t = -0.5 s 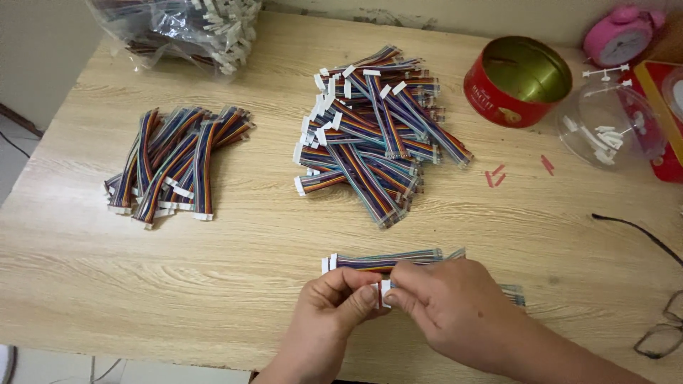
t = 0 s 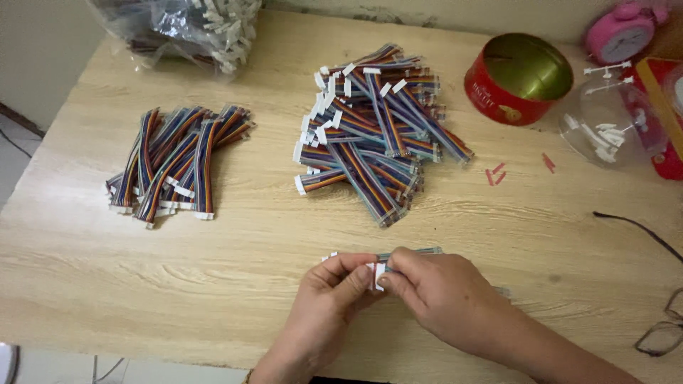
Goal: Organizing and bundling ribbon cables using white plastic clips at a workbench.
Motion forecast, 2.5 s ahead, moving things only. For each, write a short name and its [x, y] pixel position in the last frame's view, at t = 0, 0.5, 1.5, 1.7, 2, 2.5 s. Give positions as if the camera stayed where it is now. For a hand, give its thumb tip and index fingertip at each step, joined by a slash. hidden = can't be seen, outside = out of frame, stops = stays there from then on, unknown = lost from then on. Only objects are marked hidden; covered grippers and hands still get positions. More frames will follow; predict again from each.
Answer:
rainbow ribbon cables with white connectors: [425, 276] [409, 267] [413, 265] [418, 265] [419, 264] [420, 271]
left hand: [367, 272]/[376, 268] [352, 262]/[361, 257] [354, 258]/[363, 250] [362, 263]/[371, 258] [365, 267]/[373, 260] [370, 273]/[377, 268]
right hand: [385, 281]/[397, 278] [397, 286]/[413, 263] [386, 292]/[403, 270] [387, 275]/[404, 269] [383, 273]/[396, 267] [383, 279]/[393, 275]

